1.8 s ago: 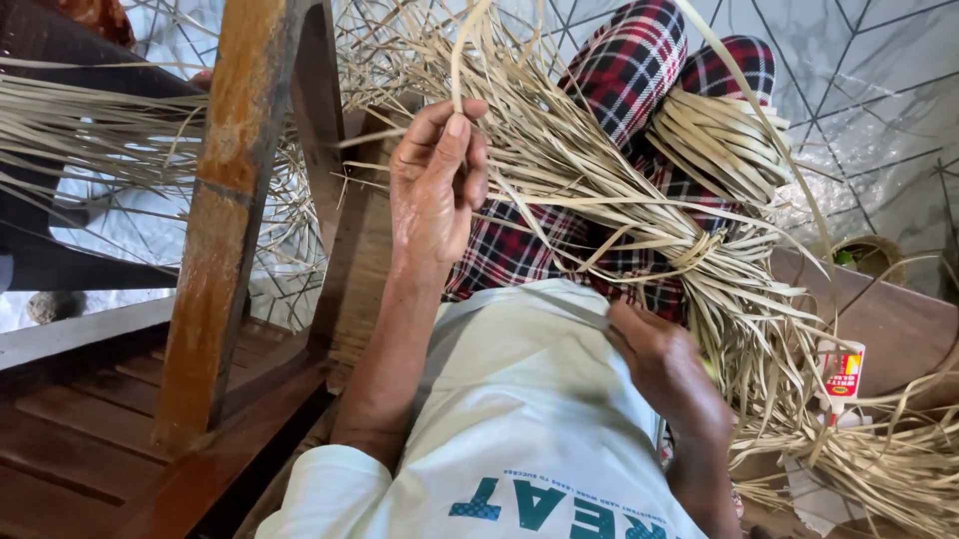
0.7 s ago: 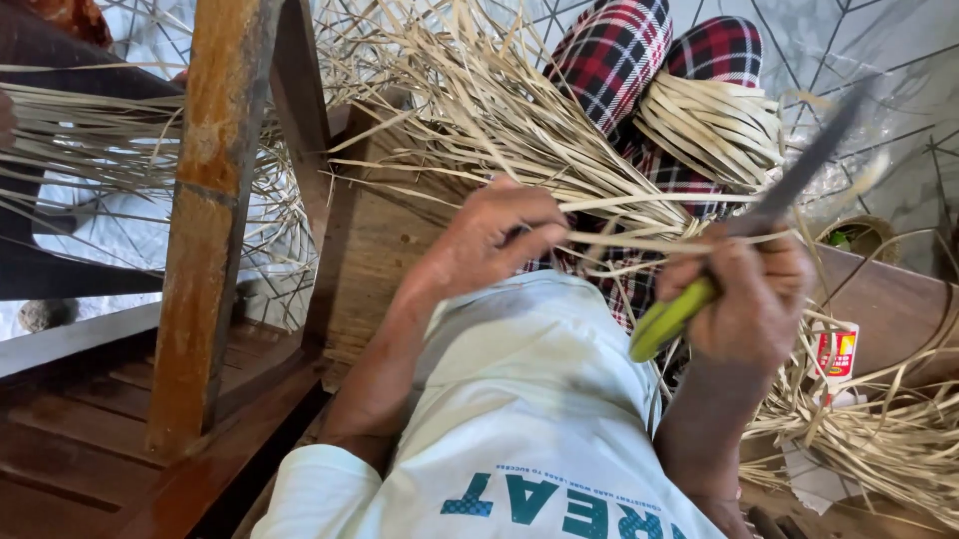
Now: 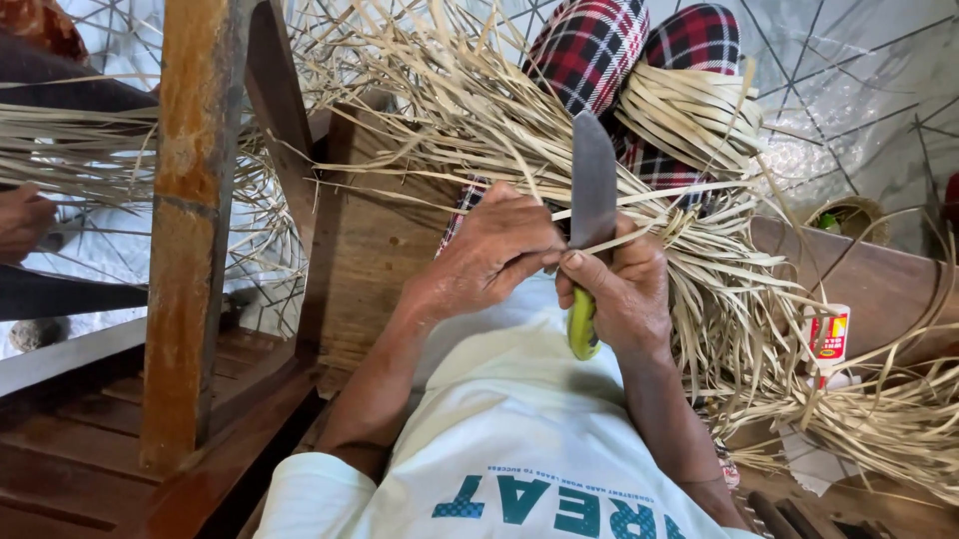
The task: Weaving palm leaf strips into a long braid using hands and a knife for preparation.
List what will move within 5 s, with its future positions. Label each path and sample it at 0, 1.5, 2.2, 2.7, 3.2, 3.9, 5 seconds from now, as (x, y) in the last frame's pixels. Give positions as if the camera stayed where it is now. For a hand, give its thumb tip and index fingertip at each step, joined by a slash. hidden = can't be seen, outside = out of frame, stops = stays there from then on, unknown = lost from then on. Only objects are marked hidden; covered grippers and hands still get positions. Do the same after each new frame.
knife with yellow-green handle: (589, 240) (619, 263) (577, 256) (595, 267) (610, 261) (575, 248) (560, 245)
long palm leaf strip: (577, 252) (464, 239) (511, 246) (442, 268) (376, 253) (492, 255) (531, 257)
left hand: (568, 256)/(553, 270) (346, 231)/(343, 250) (463, 238)/(480, 208) (324, 261)/(331, 265) (2, 231)/outside (459, 264)/(458, 269) (523, 275)/(508, 288)
right hand: (563, 253)/(574, 245) (609, 252)/(600, 268) (556, 251)/(556, 277) (585, 270)/(584, 278) (600, 250)/(597, 270) (562, 245)/(559, 260) (545, 244)/(540, 245)

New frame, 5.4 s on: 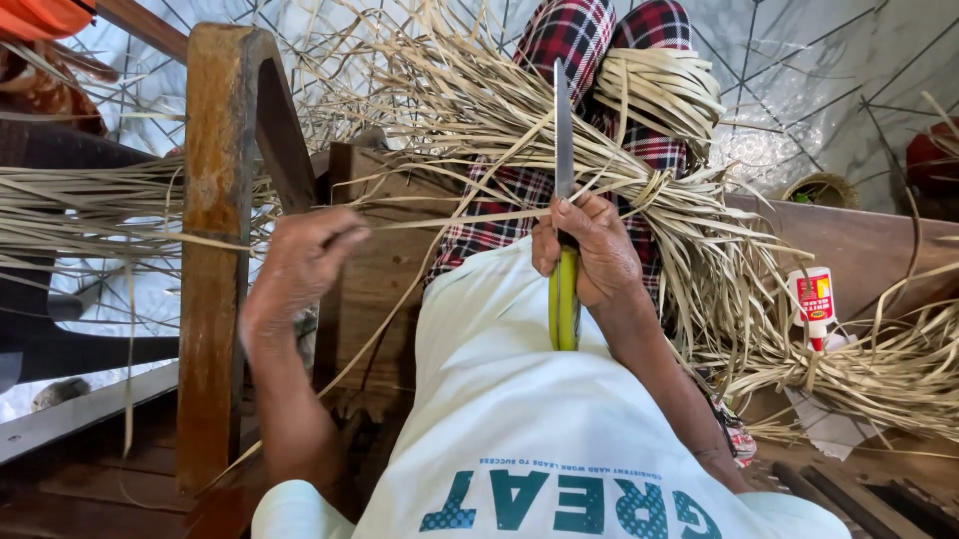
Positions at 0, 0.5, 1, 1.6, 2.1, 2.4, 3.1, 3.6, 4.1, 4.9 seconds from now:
knife with yellow-green handle: (563, 207) (578, 206) (555, 213) (640, 202) (553, 249) (562, 246) (560, 249) (553, 251) stops
long palm leaf strip: (442, 222) (414, 218) (534, 216) (380, 178) (407, 179) (443, 193) (278, 243) (466, 224) (526, 269) (541, 280)
left hand: (369, 238)/(368, 246) (283, 228)/(276, 209) (530, 223)/(534, 222) (375, 193)/(386, 201) (406, 194)/(419, 208) (442, 205)/(451, 211) (186, 267)/(189, 276) (451, 217)/(459, 229) (521, 238)/(528, 254) (530, 263)/(532, 282)
right hand: (555, 203)/(555, 218) (568, 200)/(572, 218) (546, 211)/(544, 222) (635, 193)/(633, 208) (531, 245)/(543, 239) (546, 236)/(559, 228) (520, 258)/(513, 212) (602, 239)/(557, 199) (606, 204)/(575, 166) (599, 220)/(579, 215)

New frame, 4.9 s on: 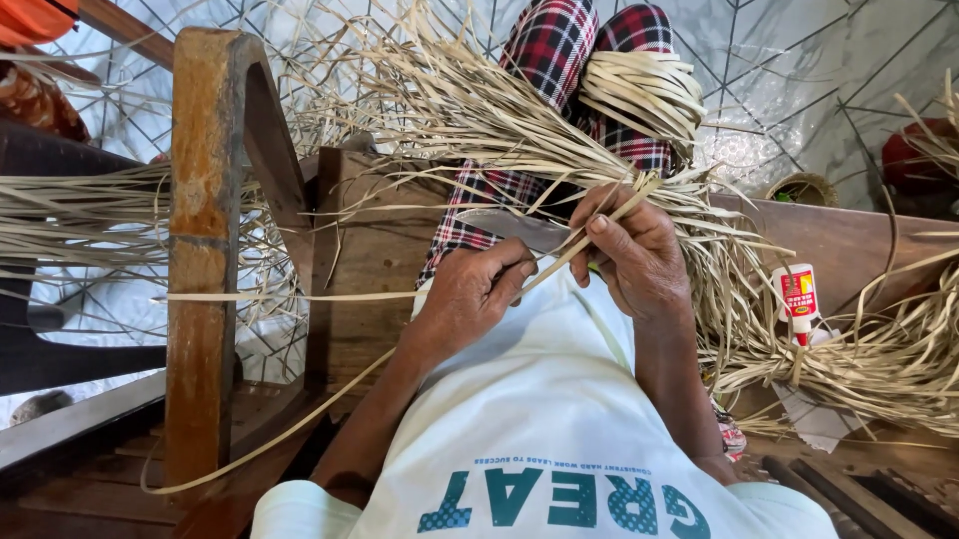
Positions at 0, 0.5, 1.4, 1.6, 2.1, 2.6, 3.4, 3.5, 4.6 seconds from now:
long palm leaf strip: (539, 277) (533, 259) (556, 229) (550, 221) (532, 191) (547, 189) (560, 223) (558, 194) (448, 188)
left hand: (528, 261)/(530, 279) (514, 255)/(502, 273) (546, 232)/(535, 231) (549, 234)/(527, 231) (340, 206)/(342, 213) (462, 210)/(460, 234) (513, 218)/(509, 209) (452, 190)/(433, 185) (240, 171)/(223, 151)
right hand: (595, 217)/(575, 213) (668, 182)/(657, 187) (567, 217)/(567, 238) (612, 194)/(599, 209) (851, 185)/(814, 198) (663, 244)/(633, 251) (640, 229)/(629, 238) (681, 212)/(668, 224) (656, 202)/(646, 217)

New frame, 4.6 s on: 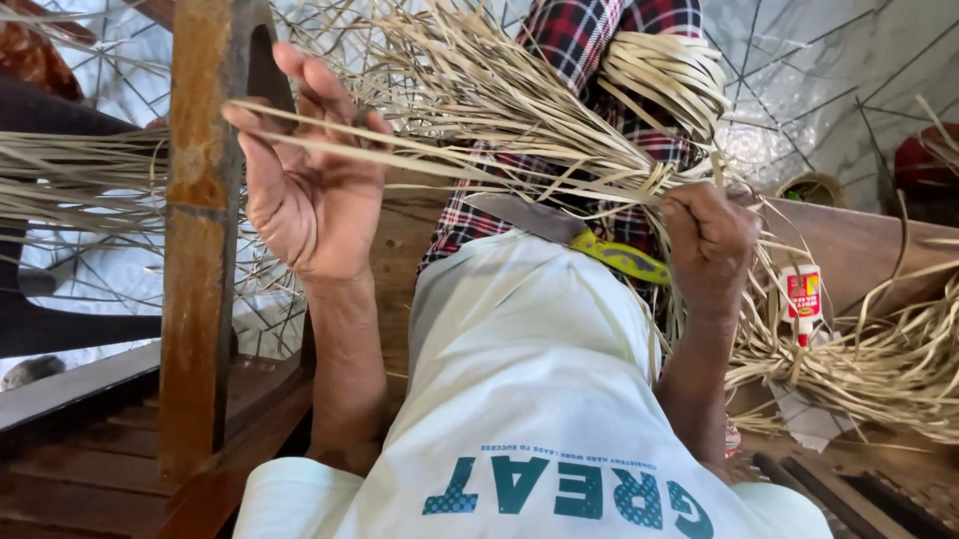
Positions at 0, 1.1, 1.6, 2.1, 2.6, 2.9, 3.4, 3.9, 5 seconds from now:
knife with yellow-green handle: (572, 235) (572, 235) (572, 235) (572, 235) (569, 237) (606, 268) (680, 277) (635, 253) (618, 244)
long palm leaf strip: (465, 168) (458, 148) (466, 159) (416, 154) (430, 198) (408, 189) (405, 195) (427, 203) (455, 222)
left hand: (247, 138)/(231, 114) (321, 106)/(250, 55) (326, 94)/(266, 52) (251, 93)/(231, 67) (371, 112)/(367, 97) (351, 108)/(353, 87) (389, 122)/(373, 101) (427, 142)/(415, 139) (473, 159)/(467, 137)
right hand: (677, 193)/(665, 208) (634, 204)/(628, 215) (629, 205)/(624, 215) (641, 237)/(642, 243) (570, 249)/(575, 217) (604, 274)/(603, 273) (661, 299)/(666, 281) (609, 283)/(628, 227) (608, 253)/(592, 227)

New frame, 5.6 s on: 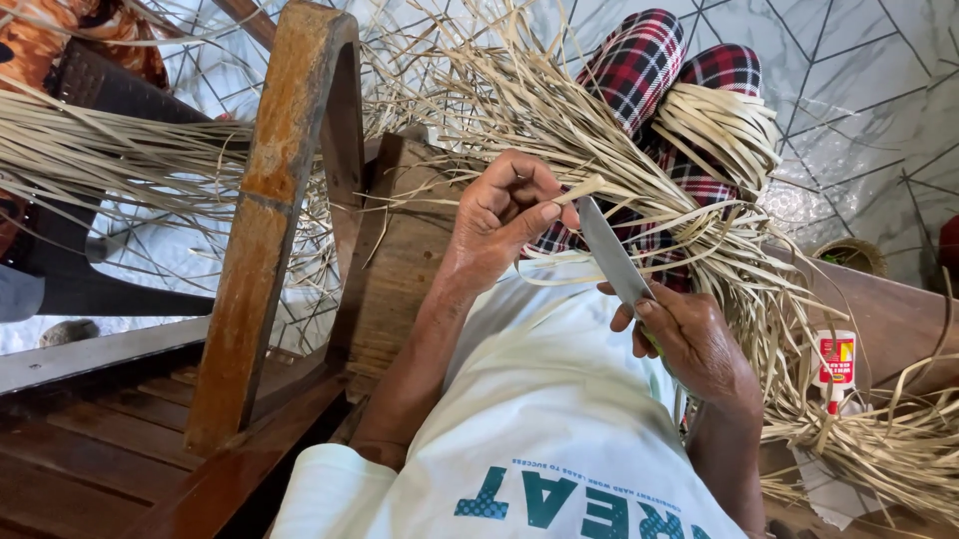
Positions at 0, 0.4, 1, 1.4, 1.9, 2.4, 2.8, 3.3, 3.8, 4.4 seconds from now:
knife with yellow-green handle: (635, 292) (638, 297) (645, 288) (650, 284) (676, 276) (673, 261) (653, 235) (663, 214) (748, 224) (583, 268)
long palm leaf strip: (521, 240) (533, 241) (547, 241) (529, 229) (528, 235) (555, 242) (557, 240) (565, 245) (505, 181) (512, 141)
left hand: (560, 209)/(558, 187) (566, 218)/(569, 179) (581, 230)/(590, 201) (559, 210)/(564, 172) (562, 207)/(564, 173) (588, 227)/(591, 193) (592, 226)/(588, 207) (594, 224)/(592, 241) (518, 148)/(522, 149) (443, 83)/(439, 90)
right hand: (641, 301)/(616, 319) (646, 303)/(626, 328) (657, 299)/(633, 318) (652, 306)/(643, 265) (646, 278)/(693, 250) (640, 261)/(686, 230) (619, 234)/(660, 195) (635, 227)/(658, 163) (731, 252)/(739, 231) (552, 272)/(566, 247)

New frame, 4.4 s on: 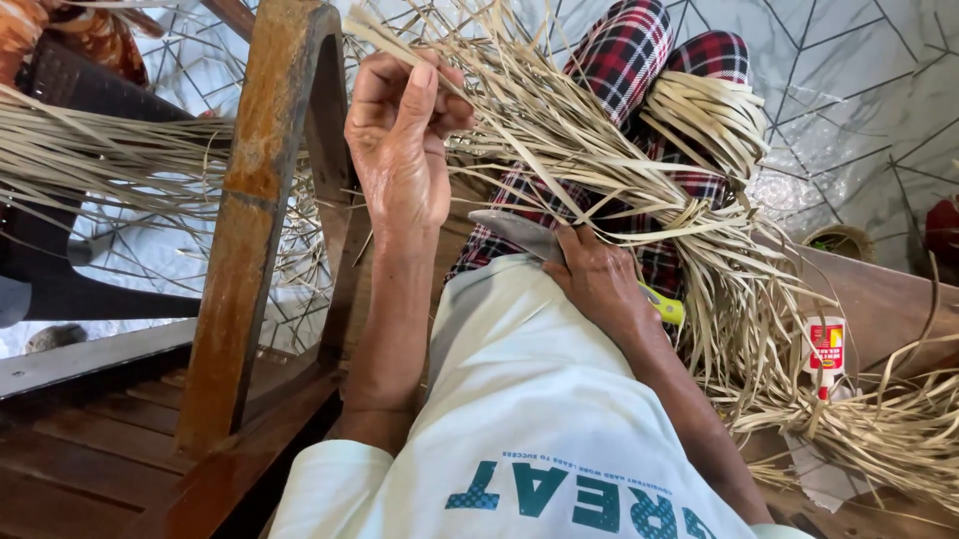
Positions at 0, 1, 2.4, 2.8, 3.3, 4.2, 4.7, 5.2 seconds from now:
long palm leaf strip: (502, 132) (619, 187) (592, 170) (545, 125) (577, 118) (742, 72) hidden hidden
left hand: (430, 73)/(427, 80) (543, 155)/(538, 158) (273, 98)/(266, 100) (474, 89)/(470, 90) (442, 20)/(433, 31) (566, 18)/outside (699, 222)/(719, 152) (685, 215)/(698, 153)
right hand: (546, 265)/(560, 240) (614, 191)/(601, 137) outside/(929, 324) (558, 205)/(618, 95) (727, 238)/(715, 234) (798, 159)/(780, 165) (885, 40)/(851, 44) unknown

